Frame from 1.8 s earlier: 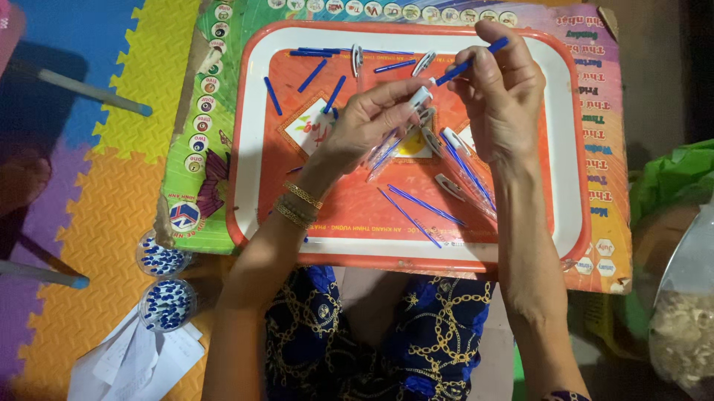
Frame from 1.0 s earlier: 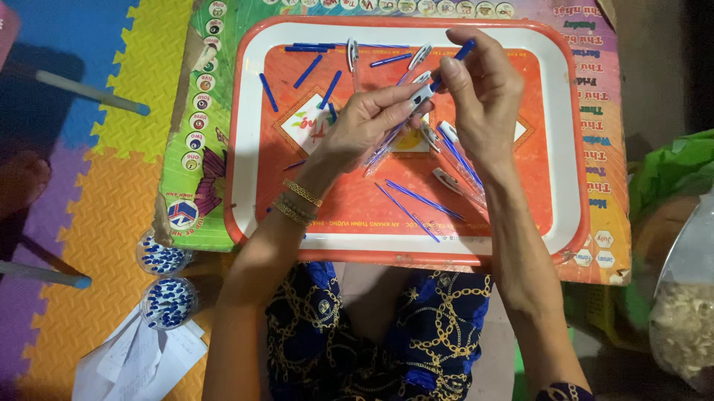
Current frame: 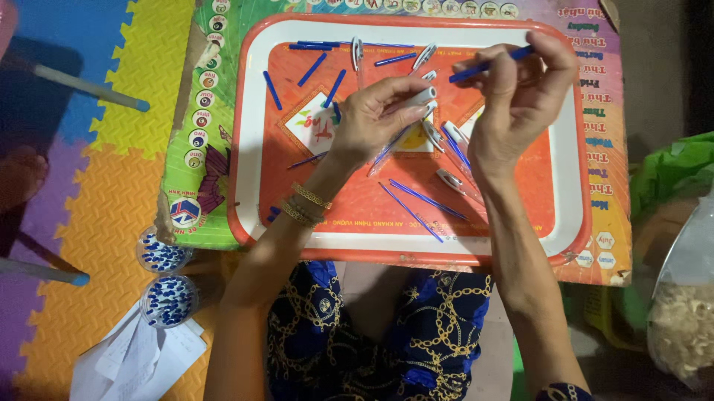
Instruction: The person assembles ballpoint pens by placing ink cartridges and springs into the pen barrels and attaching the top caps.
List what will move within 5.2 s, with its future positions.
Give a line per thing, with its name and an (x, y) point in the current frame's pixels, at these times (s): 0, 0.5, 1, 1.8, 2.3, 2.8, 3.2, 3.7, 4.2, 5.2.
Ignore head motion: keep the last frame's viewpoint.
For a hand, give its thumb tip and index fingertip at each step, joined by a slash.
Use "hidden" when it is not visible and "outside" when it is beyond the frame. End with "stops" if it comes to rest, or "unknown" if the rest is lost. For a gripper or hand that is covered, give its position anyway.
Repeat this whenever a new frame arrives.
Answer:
clear pen barrel with white clip: (395, 115) (392, 110) (398, 122) (409, 126) (411, 129) (413, 132) (413, 140) stops
blue ink cartridge tube: (491, 63) (467, 78) (475, 67) (473, 69) (470, 68) (461, 66) (458, 69) stops
left hand: (423, 110)/(428, 84) (416, 103)/(416, 82) (424, 115)/(431, 83) (423, 115)/(435, 89) (424, 118)/(439, 85) (426, 118)/(441, 80) (424, 116)/(440, 82) (427, 113)/(442, 82) stops
right hand: (503, 56)/(525, 43) (477, 71)/(495, 53) (481, 54)/(508, 40) (486, 59)/(496, 42) (482, 55)/(485, 37) (470, 57)/(472, 39) (463, 57)/(466, 43) stops

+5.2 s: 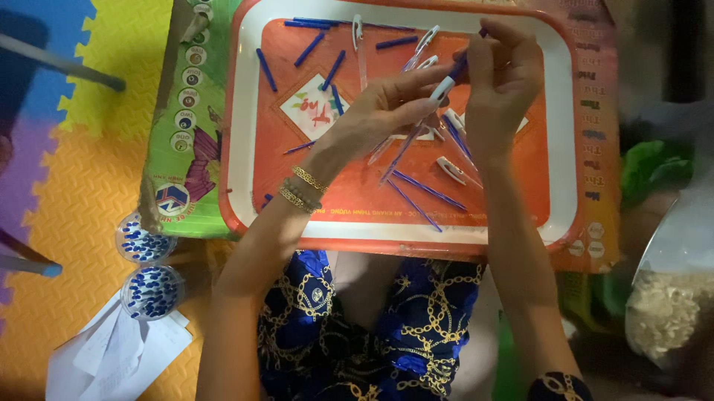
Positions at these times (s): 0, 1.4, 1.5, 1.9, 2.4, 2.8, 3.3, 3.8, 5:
clear pen barrel with white clip: (417, 129) (391, 93) (376, 77) (350, 76) (334, 69) (318, 63) (381, 104) (384, 116) (390, 122)
blue ink cartridge tube: (467, 56) (494, 51) (476, 61) (415, 127) (425, 98) (483, 113) (459, 46) (464, 51) (460, 63)
left hand: (436, 103)/(455, 69) (404, 71)/(416, 36) (379, 49)/(383, 12) (361, 27)/(368, 13) (325, 12)/(331, 13) (302, 4)/outside (402, 69)/(417, 48) (412, 84)/(430, 60) (416, 95)/(433, 73)
right hand: (477, 41)/(482, 30) (523, 25)/(522, 12) (495, 31)/(493, 19) (420, 86)/(412, 87) (419, 79)/(414, 79) (479, 93)/(473, 93) (482, 21)/(482, 18) (484, 32)/(485, 25) (474, 48)/(473, 36)

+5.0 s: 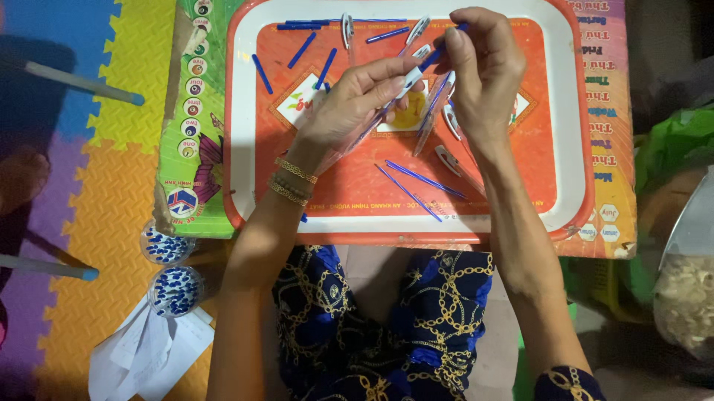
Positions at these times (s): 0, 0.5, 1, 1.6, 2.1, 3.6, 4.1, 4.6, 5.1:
clear pen barrel with white clip: (382, 113) (391, 109) (394, 111) (381, 112) (386, 109) (398, 112) (386, 109) (391, 102) (396, 107)
blue ink cartridge tube: (442, 47) (438, 45) (430, 64) hidden hidden hidden hidden hidden hidden
left hand: (404, 84)/(421, 60) (404, 85)/(419, 61) (411, 87)/(426, 66) (398, 72)/(413, 53) (398, 70)/(409, 44) (405, 81)/(417, 52) (395, 74)/(407, 60) (402, 73)/(417, 54) (406, 87)/(423, 76)
right hand: (454, 30)/(453, 18) (447, 35)/(448, 21) (437, 34)/(450, 47) (420, 50)/(416, 64) (424, 45)/(412, 48) (425, 40)/(419, 46) (417, 54)/(403, 54) (426, 45)/(416, 28) (434, 38)/(425, 45)

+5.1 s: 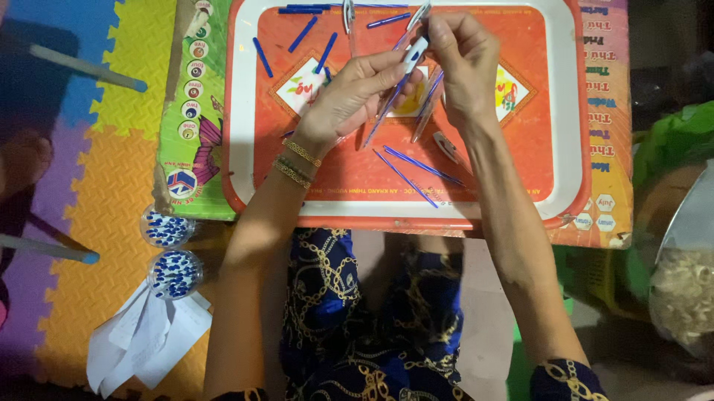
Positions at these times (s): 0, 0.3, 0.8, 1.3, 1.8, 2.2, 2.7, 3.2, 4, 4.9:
left hand: (406, 72)/(423, 61) (406, 71)/(423, 56) (405, 67)/(418, 45) (406, 74)/(423, 63) (406, 73)/(419, 70) (402, 67)/(415, 56) (406, 74)/(421, 58) (401, 68)/(415, 55) (404, 71)/(421, 62) (400, 68)/(414, 52)
right hand: (433, 20)/(425, 29) (429, 18)/(432, 27) (430, 22)/(420, 34) (433, 18)/(429, 34) (426, 22)/(431, 36) (420, 27)/(423, 50) (431, 20)/(426, 30) (428, 20)/(419, 30) (424, 23)/(421, 36) (427, 22)/(419, 29)

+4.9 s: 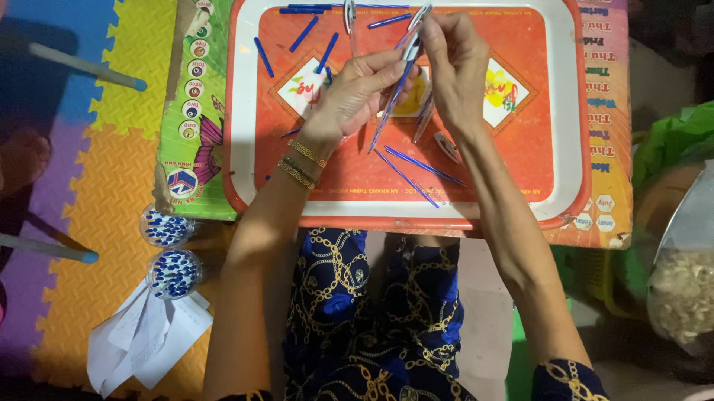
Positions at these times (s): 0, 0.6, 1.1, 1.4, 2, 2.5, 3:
clear pen barrel with white clip: (395, 91) (372, 83) (347, 77) (343, 90) (350, 86) (263, 83) (209, 129)
left hand: (403, 69)/(416, 53) (378, 63)/outside (331, 39)/(322, 7) (310, 28)/(317, 20) (340, 35)/(332, 24) (225, 52)/(219, 55) (181, 91)/(170, 83)
right hand: (431, 23)/(423, 30) (440, 17)/outside (350, 105)/(358, 112) (343, 116)/(355, 123) (344, 104)/(376, 120) (354, 93)/(350, 80) (366, 74)/(362, 84)

